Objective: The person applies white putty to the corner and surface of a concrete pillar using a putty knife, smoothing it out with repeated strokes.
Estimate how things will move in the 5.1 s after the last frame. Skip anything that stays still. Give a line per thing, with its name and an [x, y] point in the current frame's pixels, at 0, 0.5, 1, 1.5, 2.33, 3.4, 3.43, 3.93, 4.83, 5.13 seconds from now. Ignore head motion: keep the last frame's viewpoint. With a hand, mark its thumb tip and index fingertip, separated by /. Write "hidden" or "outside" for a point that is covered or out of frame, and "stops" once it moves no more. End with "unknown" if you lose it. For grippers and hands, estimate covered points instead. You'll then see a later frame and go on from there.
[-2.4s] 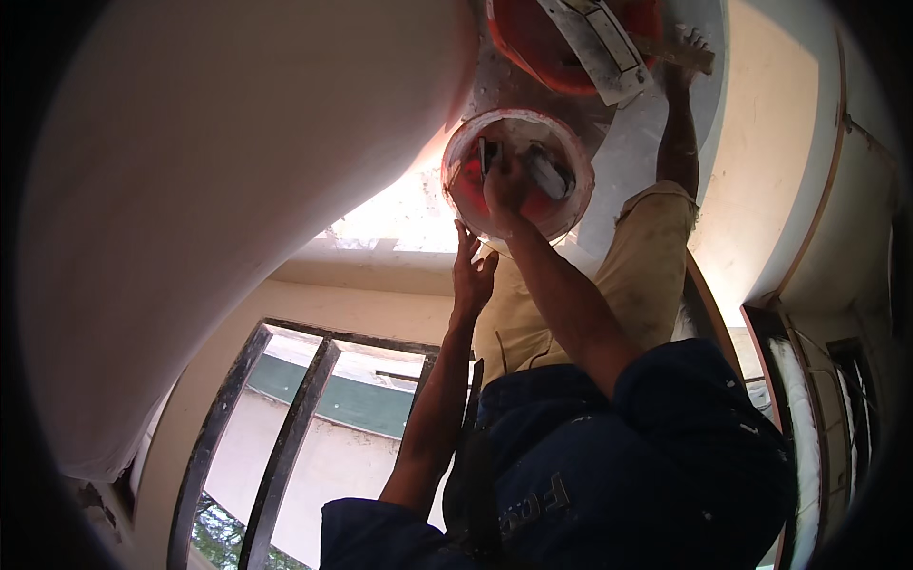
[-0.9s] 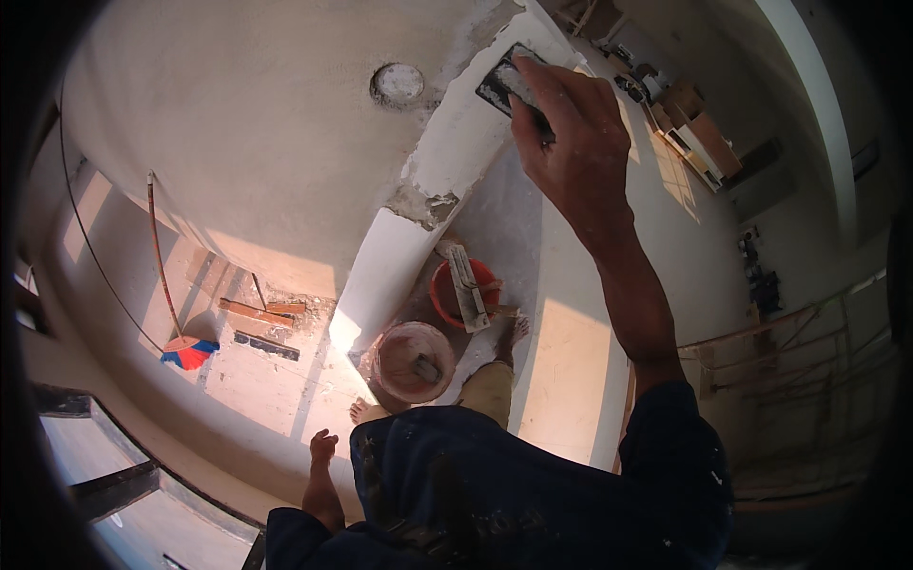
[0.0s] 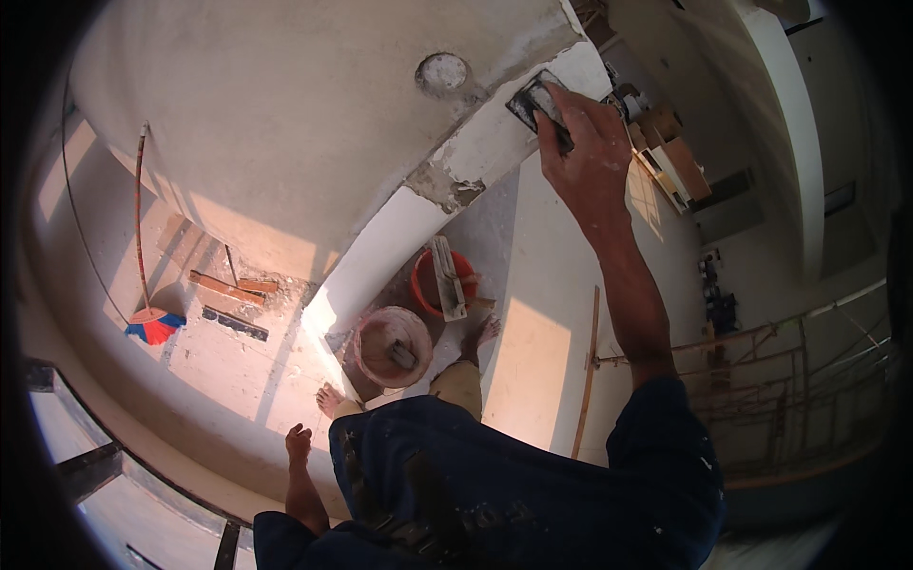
small black putty trowel: [541, 107] [562, 77] [526, 120] [586, 87] [488, 191] [569, 121] [573, 119] [591, 107] [564, 117] [577, 111]
right hand: [543, 119]/[550, 88] [565, 86]/[573, 59] [529, 134]/[532, 102] [584, 106]/[590, 78] [494, 210]/[484, 191] [562, 140]/[569, 117] [557, 145]/[566, 122] [568, 134]/[585, 116] [554, 136]/[576, 126] [570, 130]/[587, 110]

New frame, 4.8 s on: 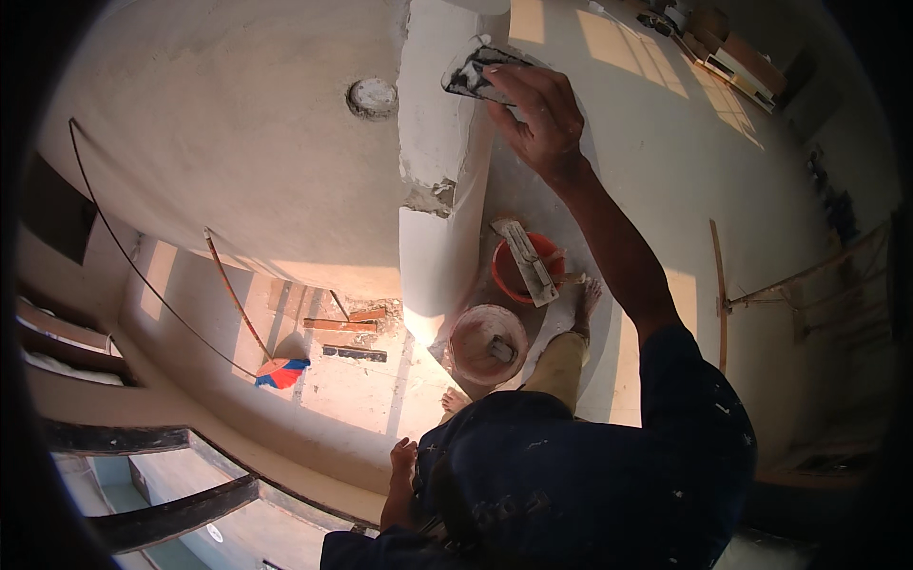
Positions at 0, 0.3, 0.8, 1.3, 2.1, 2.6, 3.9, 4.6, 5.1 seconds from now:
small black putty trowel: [482, 76] [481, 63] [485, 303] [501, 348] [519, 235] [491, 111] [461, 137] [474, 153] [505, 171]
left hand: [415, 441]/[407, 436] [418, 441]/[414, 437] [413, 368]/[412, 354] [395, 354]/[393, 339] outside outside outside stops
right hand: [494, 98]/[491, 80] [494, 85]/[483, 57] [509, 313]/[497, 304] [508, 368]/[515, 347] [529, 250]/[534, 234] [497, 125]/[506, 111] [445, 150]/[475, 135] [475, 160]/[491, 144] [497, 168]/[510, 152]

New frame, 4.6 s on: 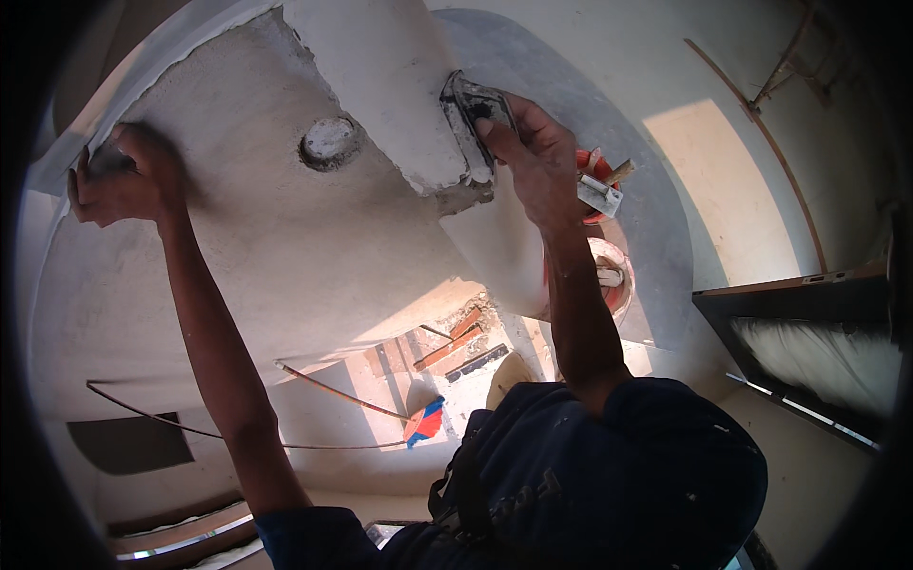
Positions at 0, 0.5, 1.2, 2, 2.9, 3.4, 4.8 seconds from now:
small black putty trowel: [475, 120] [518, 117] [450, 150] [489, 112] [476, 73] [510, 122] [380, 153]
left hand: [134, 115]/[92, 153] [133, 118]/[93, 151] [121, 125]/[86, 155] [117, 134]/[86, 166] [115, 142]/[84, 171] [115, 142]/[86, 172] [131, 113]/[94, 144]
right hand: [482, 126]/[483, 99] [509, 118]/[507, 94] [453, 169]/[471, 136] [494, 119]/[505, 93] [460, 101]/[496, 83] [513, 138]/[531, 109] [388, 173]/[419, 159]

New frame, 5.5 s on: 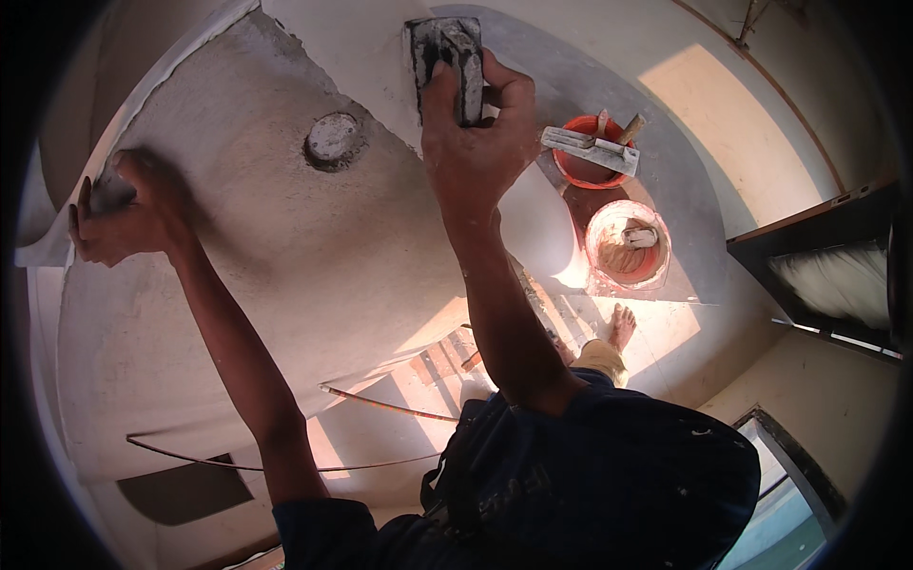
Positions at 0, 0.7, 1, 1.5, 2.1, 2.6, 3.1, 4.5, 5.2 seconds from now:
small black putty trowel: [447, 66] outside [354, 111] [451, 110] outside [459, 131] [481, 168] [662, 196] [536, 44]
left hand: [126, 150]/[88, 193] [139, 137]/[98, 178] [141, 137]/[98, 171] [135, 158]/[96, 179] [138, 163]/[100, 184] [138, 134]/[94, 175] [141, 147]/[99, 181] [143, 158]/[110, 179] [131, 157]/[98, 185]
right hand: [425, 84]/[463, 72] [362, 24]/outside [380, 102]/[348, 76] [490, 118]/[444, 114] outside [495, 127]/[447, 124] [510, 173]/[474, 162] [667, 190]/[674, 182] [542, 27]/[544, 3]

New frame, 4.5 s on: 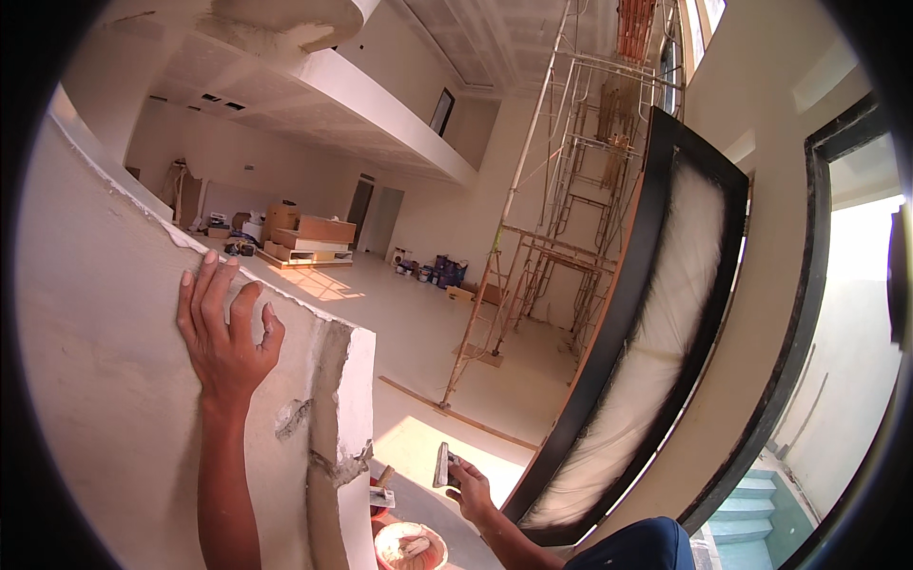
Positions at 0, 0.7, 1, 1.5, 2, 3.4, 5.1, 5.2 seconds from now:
small black putty trowel: [447, 467] [401, 396] [383, 370] [362, 357] [367, 347] [375, 352] [370, 378] [373, 388]
left hand: [254, 303]/[252, 281] [234, 283]/[224, 255] [219, 283]/[204, 258] [212, 285]/[201, 257] [211, 283]/[201, 257] [212, 280]/[200, 258] [203, 278]/[185, 252] [202, 278]/[184, 252]
right hand: [450, 462]/[450, 460] [409, 388]/[402, 379] [388, 365]/[382, 353] [370, 360]/[365, 347] [367, 351]/[373, 338] [371, 364]/[378, 347] [374, 390]/[380, 381] [376, 399]/[382, 390]

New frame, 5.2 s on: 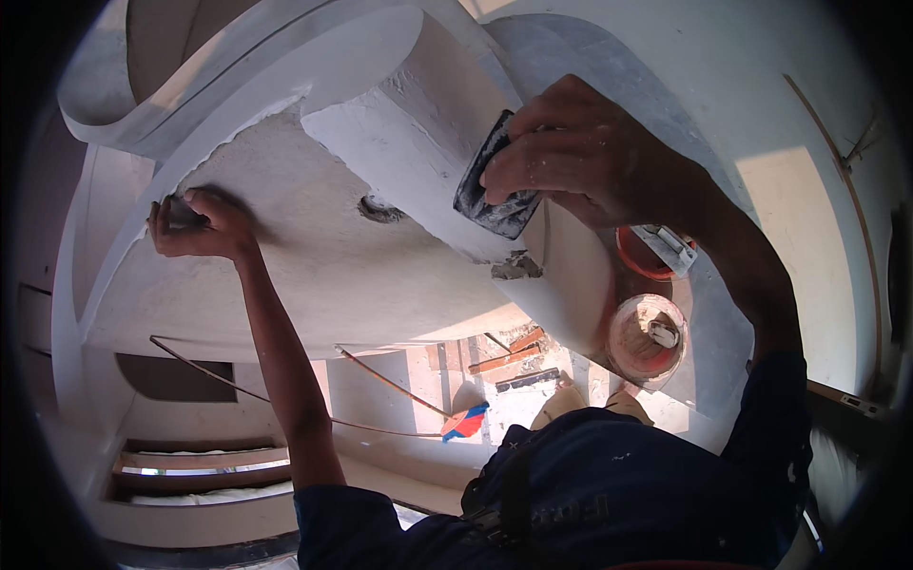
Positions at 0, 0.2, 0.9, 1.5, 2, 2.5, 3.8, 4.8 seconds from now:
small black putty trowel: [499, 178] [455, 106] [434, 84] [642, 328] [627, 339] [638, 317] [477, 41] [511, 130]
left hand: [189, 191]/[165, 206] [191, 185]/[163, 202] [187, 189]/[157, 206] [162, 210]/[139, 223] [143, 187]/[123, 194] [165, 211]/[142, 213] [191, 190]/[164, 201] [190, 192]/[160, 201]
right hand: [525, 194]/[501, 196] [487, 116]/[455, 101] [459, 111]/[449, 106] [645, 319]/[646, 313] [623, 342]/[630, 349] [646, 320]/[638, 310] [490, 51]/[462, 26] [536, 158]/[511, 141]

